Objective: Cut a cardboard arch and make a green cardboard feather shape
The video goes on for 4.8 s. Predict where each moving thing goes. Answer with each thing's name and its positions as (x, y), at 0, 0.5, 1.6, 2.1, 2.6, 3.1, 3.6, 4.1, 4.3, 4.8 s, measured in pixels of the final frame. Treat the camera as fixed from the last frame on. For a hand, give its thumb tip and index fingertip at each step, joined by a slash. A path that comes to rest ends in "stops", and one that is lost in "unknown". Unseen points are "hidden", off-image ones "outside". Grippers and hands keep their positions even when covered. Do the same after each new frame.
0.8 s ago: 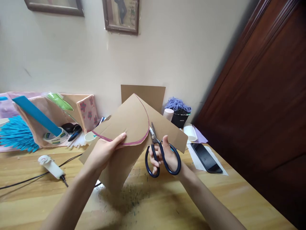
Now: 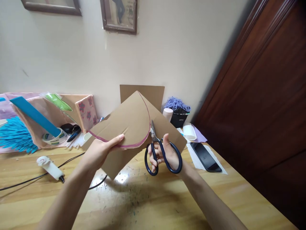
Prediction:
black-handled scissors: (158, 146) (158, 145) (162, 145) (166, 144) (163, 142) (161, 141) (158, 141) (161, 134) (163, 135) (170, 133)
cardboard half-round with pink outline: (128, 123) (129, 124) (134, 130) (137, 133) (138, 137) (137, 136) (135, 136) (133, 130) (135, 129) (145, 134)
large curved cardboard offcut: (157, 128) (143, 148) (131, 155) (132, 162) (139, 162) (142, 160) (140, 161) (140, 167) stops
left hand: (123, 135)/(123, 129) (125, 135)/(123, 126) (124, 139)/(124, 134) (127, 142)/(129, 136) (128, 143)/(131, 138) (129, 143)/(131, 139) (127, 142)/(128, 137) (126, 138)/(127, 136) (128, 138)/(129, 135) (132, 138)/(134, 135)
right hand: (168, 131)/(149, 153) (165, 136)/(150, 149) (170, 134)/(154, 150) (174, 130)/(160, 151) unknown

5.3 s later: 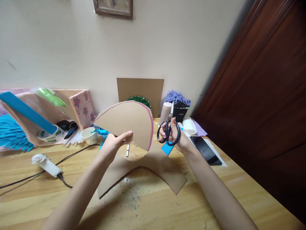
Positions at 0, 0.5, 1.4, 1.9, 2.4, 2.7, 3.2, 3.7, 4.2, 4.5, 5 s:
black-handled scissors: (170, 125) (150, 145) (151, 147) (151, 146) (151, 145) stops
cardboard half-round with pink outline: (128, 123) (115, 117) (114, 119) (116, 120) (119, 121) (120, 121) (121, 122) (122, 122) (124, 124) (123, 124) (125, 127)
left hand: (132, 132)/(132, 133) (123, 125)/(123, 127) (124, 127)/(125, 132) (127, 128)/(127, 132) (128, 130)/(127, 134) (129, 131)/(129, 136) (128, 130)/(128, 135) (129, 131)/(128, 137) (129, 132)/(129, 136) (127, 130)/(126, 127) (130, 132)/(129, 124)
right hand: (173, 115)/(161, 128) (155, 137)/(141, 151) (145, 144)/(146, 153) (148, 142)/(145, 151) (154, 139)/(146, 152) (149, 141)/(148, 153) (159, 137)/(148, 152) (150, 140)/(149, 151) (153, 137)/(149, 152) (148, 139)/(148, 148) (155, 137)/(148, 152)

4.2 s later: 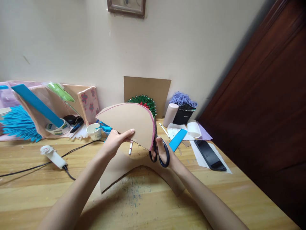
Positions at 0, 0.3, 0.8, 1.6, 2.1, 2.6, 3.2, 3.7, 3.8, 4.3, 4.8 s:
cardboard half-round with pink outline: (130, 122) (129, 121) (131, 125) (133, 125) (128, 122) (132, 124) (135, 126) (132, 126) (130, 126) (130, 128) (129, 130)
left hand: (135, 130)/(134, 134) (132, 128)/(131, 125) (136, 130)/(134, 122) (136, 128)/(136, 123) (128, 122)/(128, 121) (131, 124)/(131, 122) (131, 126)/(132, 124) (129, 125)/(130, 124) (128, 126)/(130, 125) (127, 128)/(129, 128) (126, 128)/(128, 123)
right hand: (159, 137)/(153, 152) (153, 138)/(152, 148) (160, 137)/(152, 151) (158, 136)/(153, 151) (158, 138)/(150, 147) (158, 138)/(151, 147) (160, 136)/(150, 147) (154, 138)/(152, 148) (156, 138)/(151, 147) (152, 138)/(151, 148) (156, 139)/(149, 150)

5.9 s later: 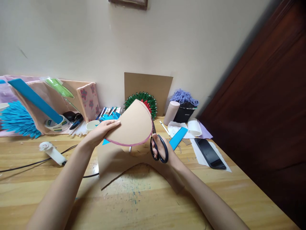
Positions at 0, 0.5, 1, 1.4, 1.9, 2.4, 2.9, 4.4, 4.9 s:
black-handled scissors: (156, 140) (160, 136) (160, 135) (161, 135) (162, 134) (162, 134) (161, 134) (162, 134) (165, 134)
cardboard half-round with pink outline: (132, 125) (139, 119) (138, 119) (140, 121) (141, 121) (141, 124) (137, 121) (139, 128) (140, 130)
left hand: (121, 122)/(123, 125) (137, 126)/(136, 121) (136, 127)/(135, 121) (136, 129)/(136, 121) (136, 129)/(137, 121) (136, 130)/(137, 121) (132, 124)/(132, 120) (133, 127)/(133, 122) (132, 130)/(133, 123)
right hand: (154, 133)/(152, 144) (163, 129)/(154, 140) (160, 129)/(155, 141) (165, 128)/(155, 141) (162, 128)/(156, 140) (167, 126)/(157, 141) (161, 128)/(156, 139) (162, 127)/(157, 139) (169, 126)/(158, 141)

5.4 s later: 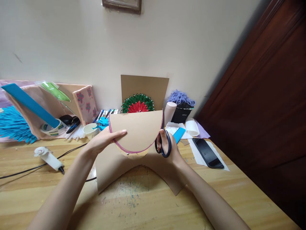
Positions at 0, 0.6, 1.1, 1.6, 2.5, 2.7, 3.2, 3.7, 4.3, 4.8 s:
black-handled scissors: (163, 134) (163, 131) (172, 128) (166, 131) (161, 136) (170, 135) (174, 148) (177, 149) stops
cardboard half-round with pink outline: (137, 130) (136, 117) (145, 129) (140, 129) (139, 142) (136, 138) (134, 138) (142, 142) (139, 141) (135, 144)
left hand: (127, 131)/(129, 125) (128, 123)/(132, 120) (136, 136)/(138, 136) (149, 143)/(147, 142) (123, 143)/(124, 142) (118, 141)/(121, 143) (117, 140)/(120, 143) (124, 146)/(127, 143) (130, 148)/(131, 145) (147, 158)/(149, 166)
right hand: (162, 129)/(160, 145) (160, 126)/(156, 133) (163, 127)/(168, 134) (158, 131)/(161, 136) (154, 138)/(157, 139) (162, 134)/(163, 138) (174, 147)/(176, 147) (159, 151)/(161, 154) (159, 153)/(160, 152) (155, 159)/(156, 158)

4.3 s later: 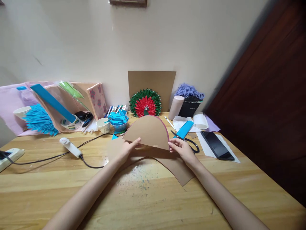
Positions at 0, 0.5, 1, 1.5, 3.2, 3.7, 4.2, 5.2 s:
cardboard half-round with pink outline: (148, 133) (144, 136) (146, 135) (124, 134) (108, 153) (107, 156) (110, 155) (109, 153)
large curved cardboard offcut: (149, 154) (149, 154) (149, 154) (154, 152) (75, 41) (63, 91) (76, 100) (76, 97)
left hand: (140, 139)/(140, 136) (156, 147)/(158, 155) (154, 146)/(159, 152) (129, 142)/(133, 146) (103, 160)/(112, 171) (105, 160)/(114, 164) (105, 160)/(116, 161) (108, 159)/(114, 171)
right hand: (168, 143)/(168, 143) (164, 149)/(165, 148) (164, 148)/(166, 149) (169, 158)/(174, 148) (92, 12)/(104, 17) (10, 62)/(28, 69) (59, 82)/(63, 81) (93, 76)/(92, 77)

